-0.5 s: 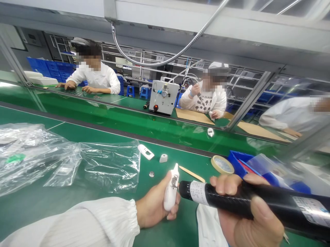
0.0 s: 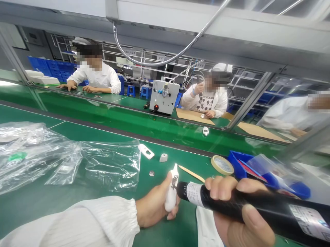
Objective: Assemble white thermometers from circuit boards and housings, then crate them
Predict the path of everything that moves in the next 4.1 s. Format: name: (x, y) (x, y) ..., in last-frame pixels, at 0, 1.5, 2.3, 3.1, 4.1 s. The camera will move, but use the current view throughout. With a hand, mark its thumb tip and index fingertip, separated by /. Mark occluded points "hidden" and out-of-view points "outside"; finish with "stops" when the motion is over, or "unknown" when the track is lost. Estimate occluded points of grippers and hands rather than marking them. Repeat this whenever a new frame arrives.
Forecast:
white thermometer body: (172, 189) (135, 171) (133, 164) (145, 179) (148, 187)
black electric screwdriver: (250, 205) (261, 219) stops
silver coin cell battery: (152, 173) hidden hidden (149, 177) (152, 182)
left hand: (168, 170)/(178, 197) (144, 163)/(144, 163) (134, 155)/(140, 157) (158, 202)/(159, 181) (155, 216)/(161, 184)
right hand: (251, 205)/(248, 191) (203, 224)/(194, 208) (152, 169)/(149, 168) (156, 183)/(148, 180) (146, 189)/(152, 169)

